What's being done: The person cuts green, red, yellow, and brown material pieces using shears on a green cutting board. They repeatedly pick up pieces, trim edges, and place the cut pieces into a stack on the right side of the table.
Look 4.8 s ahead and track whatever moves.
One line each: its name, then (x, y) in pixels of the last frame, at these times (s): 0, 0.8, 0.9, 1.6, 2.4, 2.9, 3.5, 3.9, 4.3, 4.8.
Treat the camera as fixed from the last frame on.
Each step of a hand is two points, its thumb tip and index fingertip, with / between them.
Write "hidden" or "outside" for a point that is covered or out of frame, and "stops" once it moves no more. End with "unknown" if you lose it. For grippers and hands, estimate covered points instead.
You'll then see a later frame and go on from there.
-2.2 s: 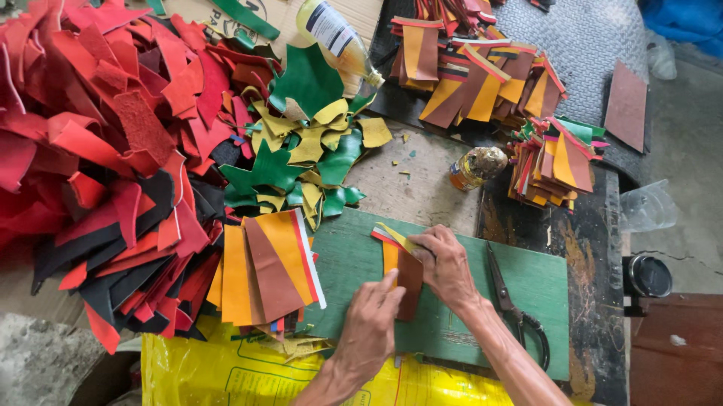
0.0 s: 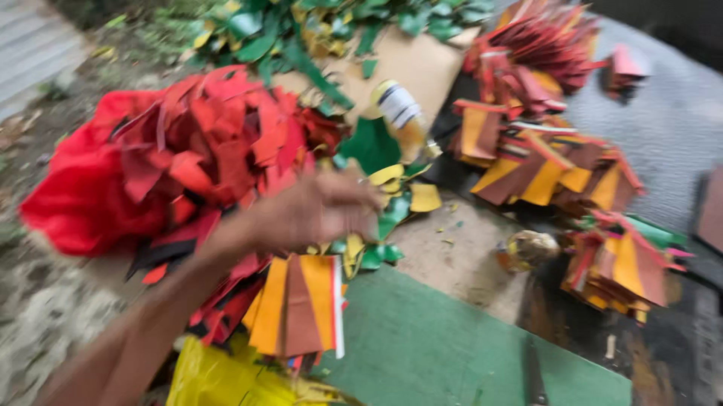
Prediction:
brown and orange panel with red and white edge: (313, 304) (345, 299) (394, 309) (434, 324) (429, 324) (427, 322) (425, 327) (424, 326) stops
left hand: (362, 253)/(377, 229) (356, 255)/(369, 241) (406, 265)/(420, 256) (433, 286)/(445, 277) (433, 294)/(448, 285) (434, 255)/(441, 248) (394, 336)/(408, 297) (408, 331)/(397, 321) (406, 325)/(395, 322) (404, 324)/(394, 320)
right hand: (500, 381)/(514, 368) (385, 340)/(402, 312) (424, 353)/(440, 328) (467, 395)/(472, 386) (431, 351)/(440, 326) (421, 347)/(431, 310) (426, 365)/(435, 313) (426, 363)/(435, 315) (423, 362)/(443, 309) (420, 363)/(440, 308)

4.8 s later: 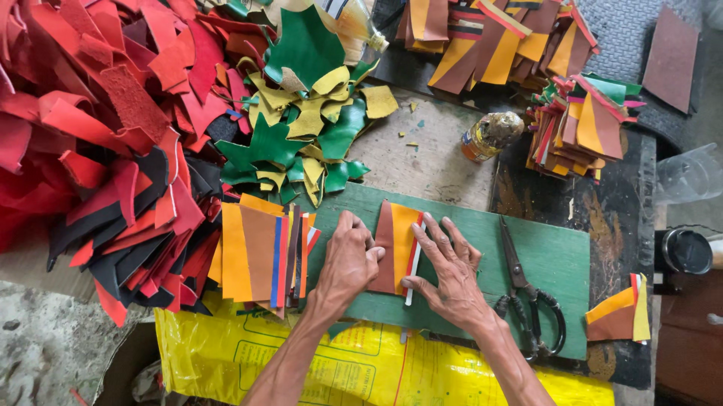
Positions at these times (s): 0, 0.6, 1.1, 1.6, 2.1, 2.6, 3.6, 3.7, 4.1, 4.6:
glossy green leather scrap: (342, 130) (342, 130) (342, 130) (342, 130) (342, 130) (342, 130) (342, 130) (360, 123) (378, 108) (354, 156)
star-shaped green leather scrap: (261, 149) (261, 149) (261, 149) (261, 149) (261, 149) (261, 149) (261, 149) (261, 149) (272, 150) (286, 151)
left hand: (380, 251)/(369, 249) (381, 251)/(377, 240) (404, 271)/(410, 222) (402, 264)/(409, 224) (397, 270)/(391, 231) (394, 280)/(385, 241) (344, 160)/(354, 161) (338, 165)/(344, 165) (352, 129)/(354, 113) (267, 146)/(277, 135)
right hand: (402, 284)/(415, 227) (406, 284)/(417, 226) (405, 281)/(424, 221) (404, 286)/(418, 223) (405, 284)/(414, 225) (407, 261)/(414, 226) (401, 268)/(407, 230) stops

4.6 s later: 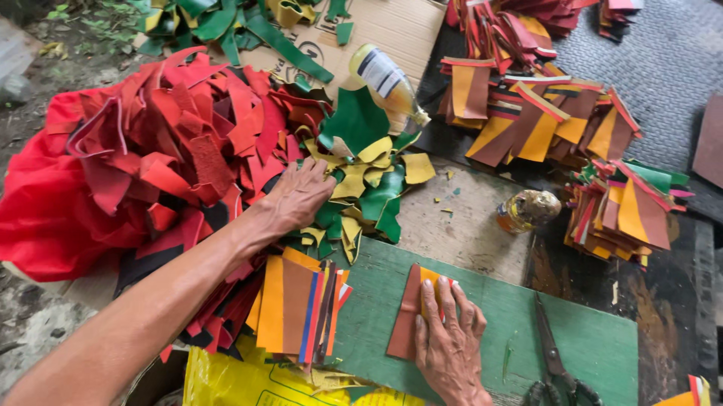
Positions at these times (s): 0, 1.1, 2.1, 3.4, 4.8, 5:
star-shaped green leather scrap: (325, 203) (415, 217) (414, 230) (375, 236) hidden hidden
long jagged green scrap with yellow back: hidden (339, 177) (339, 177) (395, 180) (449, 220) (454, 228)
left hand: (311, 199)/(320, 190) (403, 215)/(404, 208) (402, 220)/(405, 212) (389, 178)/(396, 165) (438, 234)/(461, 216) (438, 248)/(461, 229)
right hand: (421, 320)/(428, 283) (420, 316)/(428, 279) (443, 246)/(439, 219) (442, 232)/(435, 222) (478, 284)/(488, 265) (479, 253)/(471, 252)

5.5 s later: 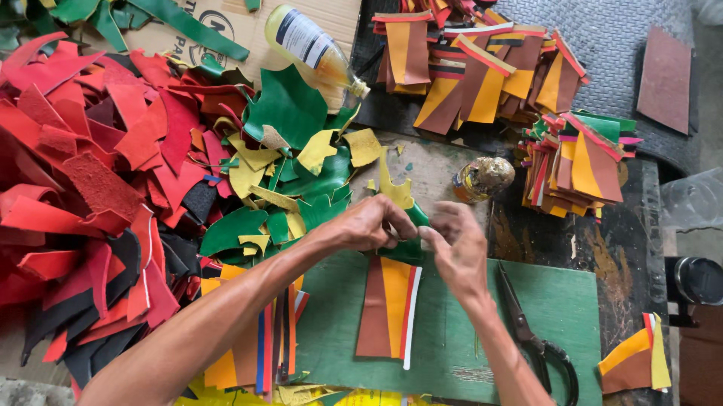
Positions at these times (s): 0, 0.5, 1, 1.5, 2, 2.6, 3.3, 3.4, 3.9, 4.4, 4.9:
long jagged green scrap with yellow back: (403, 214) (407, 221) (413, 219) (414, 217) (420, 202) (417, 221) (403, 187) (404, 188) (316, 169) (244, 228) (244, 228)
thin leather sliver: hidden hidden hidden hidden hidden hidden hidden (427, 180) (406, 223) (392, 221) hidden
left hand: (384, 241)/(409, 236) (380, 240)/(409, 236) (388, 243)/(415, 236) (385, 242)/(413, 238) (386, 226)/(417, 221) (379, 291)/(398, 277) (398, 201)/(387, 197) (400, 206)/(391, 199) (327, 199)/(334, 167) (242, 222)/(247, 187) (244, 184)/(249, 161)
right hand: (425, 231)/(434, 215) (392, 312)/(401, 274) (393, 314)/(396, 273) (395, 314)/(398, 273) (395, 314)/(399, 274) (428, 224)/(420, 208) (420, 193)/(421, 178) (422, 188)/(425, 173) (434, 222)/(436, 198) (412, 217)/(400, 207) (377, 158)/(366, 141)

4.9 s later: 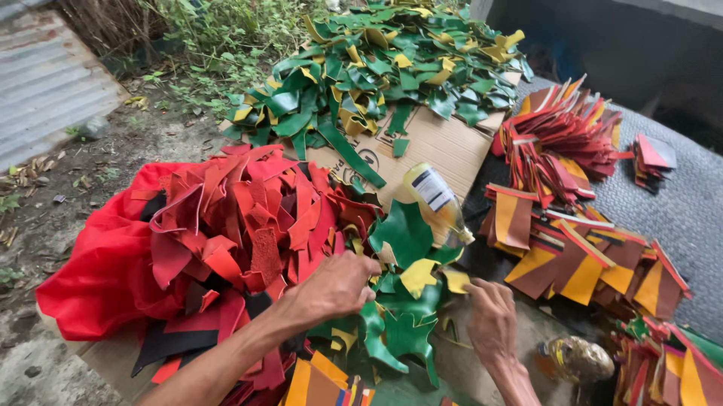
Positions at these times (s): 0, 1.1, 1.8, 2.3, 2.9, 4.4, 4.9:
small notched green scrap with yellow back: (418, 276) (444, 286) (480, 364) (491, 397) (506, 394) outside outside
square yellow leather scrap: (456, 281) (426, 197) (402, 255) stops
large elongated green leather scrap: hidden (389, 271) (351, 291) stops
left hand: (371, 290)/(377, 272) (410, 208)/(409, 191) (462, 339)/(473, 327) (461, 383)/(466, 363) (419, 381)/(440, 352) outside/(478, 386) outside/(444, 372)
right hand: (475, 300)/(469, 282) (462, 296)/(464, 274) (522, 355)/(499, 347) (519, 401)/(523, 382) outside/(530, 384) outside outside

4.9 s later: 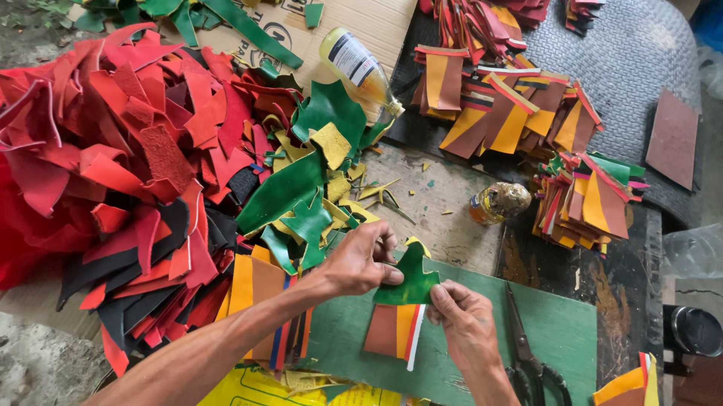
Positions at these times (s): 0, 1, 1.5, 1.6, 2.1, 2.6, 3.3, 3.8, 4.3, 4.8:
small notched green scrap with yellow back: (407, 277) (425, 268) (422, 258) (422, 255) (420, 258) (422, 257) (421, 255) (420, 254) (422, 256) (467, 269)
left hand: (399, 277)/(388, 249) (398, 257)/(402, 248) (387, 259)/(424, 244) (391, 254)/(425, 239) (386, 253)/(425, 242) (386, 253)/(421, 242) (385, 247)/(422, 238) (386, 242)/(419, 239) (384, 244)/(423, 238) (438, 294)/(450, 260)
right hand: (439, 292)/(433, 297) (444, 281)/(450, 267) (446, 286)/(439, 249) (447, 282)/(440, 245) (451, 280)/(438, 248) (421, 318)/(422, 282) (423, 322)/(420, 279) (423, 321)/(420, 276) (421, 321)/(419, 278) (449, 303)/(470, 294)

